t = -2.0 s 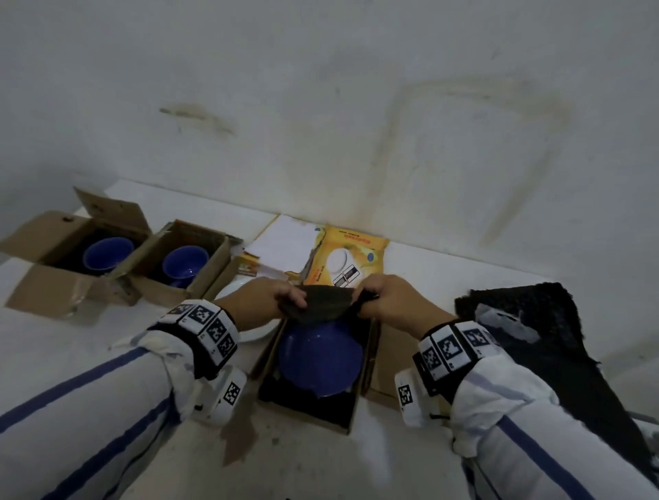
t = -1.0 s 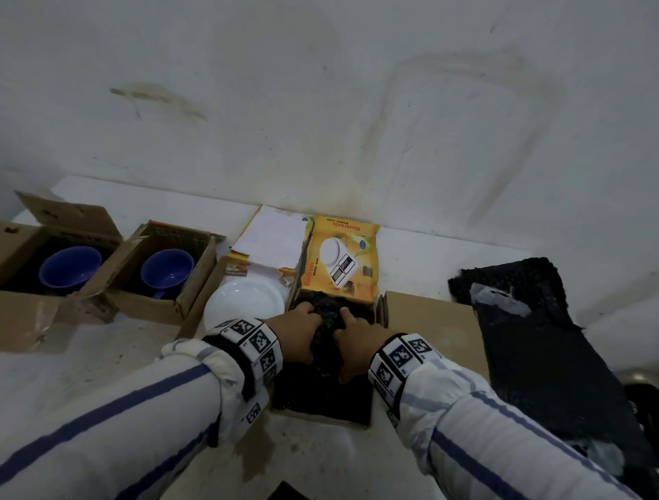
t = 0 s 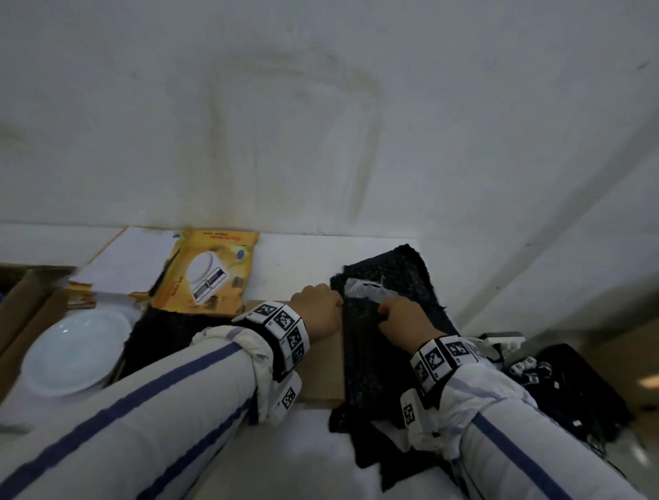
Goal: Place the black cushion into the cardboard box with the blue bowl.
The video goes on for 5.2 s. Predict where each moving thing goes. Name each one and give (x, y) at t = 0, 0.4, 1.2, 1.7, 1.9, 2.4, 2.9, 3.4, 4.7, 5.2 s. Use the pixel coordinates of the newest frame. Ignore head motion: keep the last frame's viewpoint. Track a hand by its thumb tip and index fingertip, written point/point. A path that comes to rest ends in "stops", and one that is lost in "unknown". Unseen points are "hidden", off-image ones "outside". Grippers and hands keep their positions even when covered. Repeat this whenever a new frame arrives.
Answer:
large black bubble wrap sheet: (373, 356) (385, 359) (373, 342) (197, 342) (147, 375) (112, 387) (114, 391) (135, 391) (107, 394) (121, 393)
left hand: (336, 316)/(341, 302) (358, 315)/(351, 297) (354, 302)/(354, 292) (185, 291)/(189, 288) (144, 329)/(141, 334) (122, 340)/(116, 334) (151, 332)/(159, 315) (164, 342)/(169, 328) (136, 349)/(153, 334) (122, 415)/(149, 336)
right hand: (386, 322)/(381, 317) (382, 322)/(380, 299) (361, 282)/(372, 284) (282, 285)/(277, 263) (236, 299)/(241, 283) (225, 315)/(217, 314) (203, 327)/(210, 321) (192, 354)/(212, 345) (200, 329)/(202, 321) (204, 389)/(202, 353)

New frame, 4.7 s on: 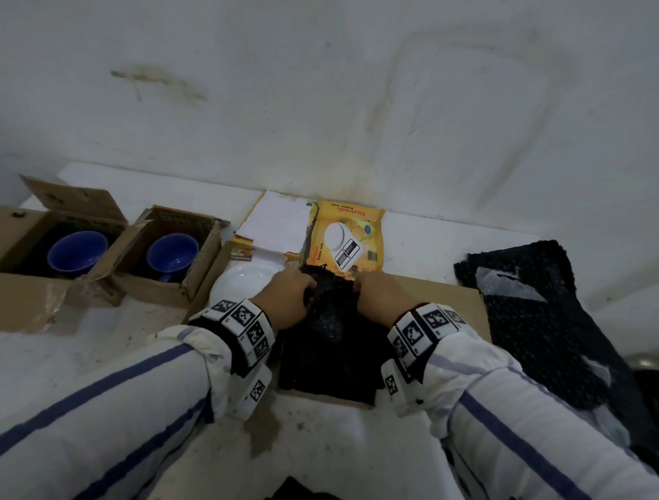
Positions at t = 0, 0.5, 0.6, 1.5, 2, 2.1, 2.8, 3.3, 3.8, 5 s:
left hand: (306, 305)/(314, 293) (292, 359)/(306, 295) (294, 356)/(307, 294) (292, 360)/(314, 294) (292, 361)/(314, 295) (292, 360)/(313, 295) (294, 360)/(314, 296) (317, 306)/(318, 286) (315, 303)/(319, 290) (307, 307)/(311, 297)
right hand: (364, 296)/(358, 289) (363, 350)/(352, 318) (359, 349)/(353, 319) (350, 334)/(351, 316) (363, 352)/(352, 313) (361, 354)/(349, 315) (356, 348)/(349, 317) (347, 308)/(352, 299) (347, 314)/(354, 306) (376, 308)/(385, 307)

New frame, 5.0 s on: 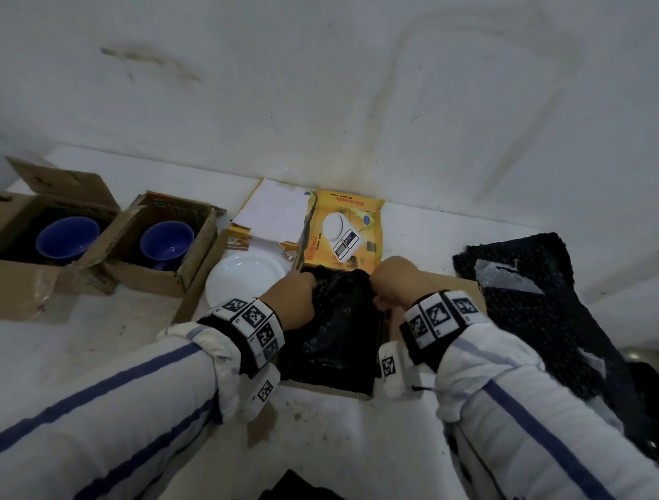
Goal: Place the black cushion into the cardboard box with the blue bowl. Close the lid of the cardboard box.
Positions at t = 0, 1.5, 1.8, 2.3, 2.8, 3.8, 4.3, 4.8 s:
cardboard box with yellow-lined lid: (332, 338) (335, 324) (332, 334) (334, 346) (329, 345) (327, 350) (334, 339) (354, 287)
left hand: (305, 298)/(309, 287) (296, 254)/(305, 258) (296, 293)/(301, 299) (292, 334)/(297, 326) (286, 353)/(285, 361) (279, 370)/(272, 357) (281, 338)/(285, 332) (293, 248)/(301, 260)
right hand: (375, 299)/(384, 298) (385, 288)/(377, 275) (388, 315)/(373, 307) (353, 348)/(358, 346) (373, 361)/(374, 360) (376, 373)/(375, 365) (385, 359)/(377, 358) (403, 296)/(404, 282)

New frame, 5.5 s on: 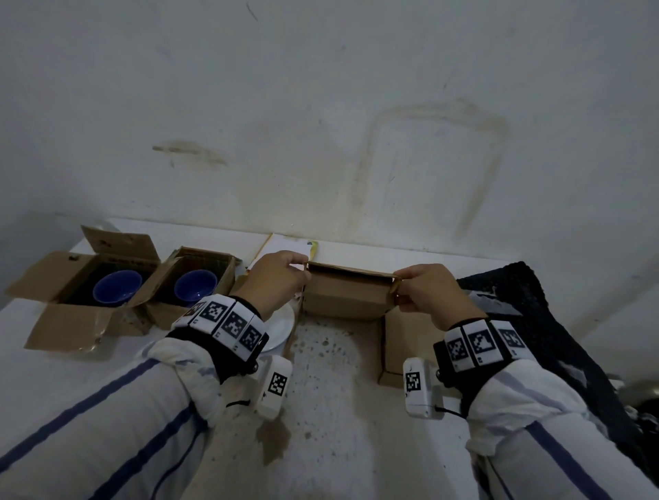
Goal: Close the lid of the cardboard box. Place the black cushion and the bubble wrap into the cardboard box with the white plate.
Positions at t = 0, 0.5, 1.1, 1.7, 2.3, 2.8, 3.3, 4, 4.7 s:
cardboard box with yellow-lined lid: (348, 292) (349, 290) (349, 289) (348, 288) (349, 286) (349, 284) (349, 286) (341, 319) (341, 336)
left hand: (307, 271)/(309, 257) (308, 271)/(309, 255) (309, 271)/(313, 256) (310, 273)/(313, 256) (311, 270)/(314, 249) (314, 268)/(314, 246) (316, 260)/(314, 255) (307, 331)/(318, 310) (333, 336)/(347, 324)
right hand: (399, 289)/(389, 279) (390, 280)/(387, 279) (402, 278)/(396, 266) (405, 280)/(397, 271) (404, 272)/(398, 271) (401, 281)/(396, 255) (389, 259)/(396, 263) (386, 335)/(369, 318) (372, 354)/(368, 354)

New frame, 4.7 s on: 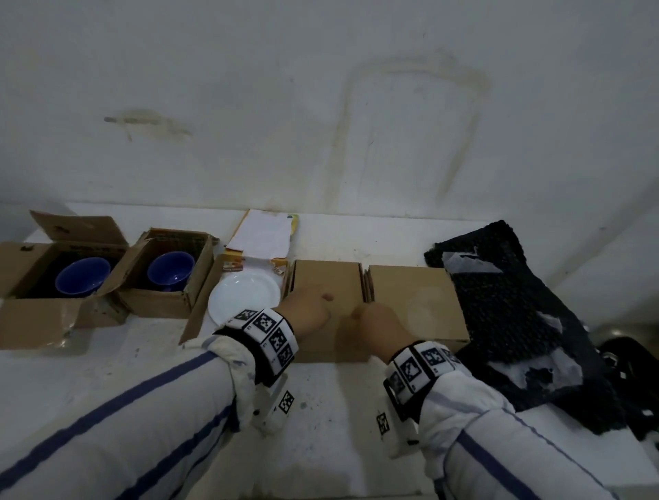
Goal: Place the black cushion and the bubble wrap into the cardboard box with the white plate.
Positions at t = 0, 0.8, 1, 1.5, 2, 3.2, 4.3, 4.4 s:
cardboard box with yellow-lined lid: (327, 307) (325, 290) stops
small black padding piece: hidden (468, 298) (473, 291) (480, 291) (384, 265) (250, 346) (288, 328) (288, 328)
left hand: (320, 308)/(332, 294) (447, 274)/(450, 269) (471, 286)/(462, 272) (486, 294)/(468, 274) (376, 258)/(378, 250) (243, 349)/(243, 328) (445, 283)/(449, 282) (461, 284)/(457, 272)
right hand: (360, 321)/(356, 322) (487, 287)/(478, 292) (486, 280)/(477, 278) (485, 288)/(477, 271) (385, 257)/(372, 232) (255, 334)/(252, 337) (477, 299)/(472, 300) (481, 285)/(478, 288)

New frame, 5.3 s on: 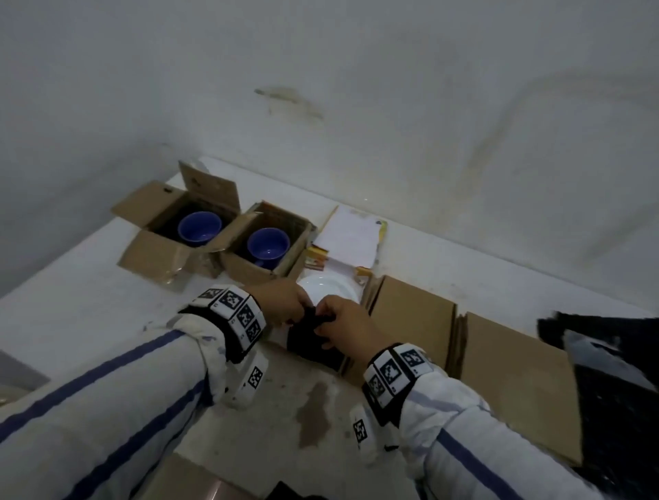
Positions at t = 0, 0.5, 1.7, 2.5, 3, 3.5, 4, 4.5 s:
small black padding piece: (311, 332) (289, 334) (305, 336) (305, 336) hidden hidden hidden hidden
small black padding piece: hidden hidden (613, 413) (598, 361) (375, 285) (339, 266) (341, 269) (350, 267)
left hand: (299, 315)/(315, 314) (284, 324)/(285, 325) (574, 355)/(579, 359) (569, 334)/(563, 319) (363, 268)/(367, 268) (331, 282)/(335, 283) (333, 286)/(338, 273) (416, 285)/(421, 273)
right hand: (320, 328)/(316, 321) (296, 338)/(289, 333) (601, 415)/(611, 401) (573, 318)/(582, 325) (367, 282)/(376, 280) (354, 270)/(353, 272) (348, 283)/(352, 288) (436, 284)/(422, 277)

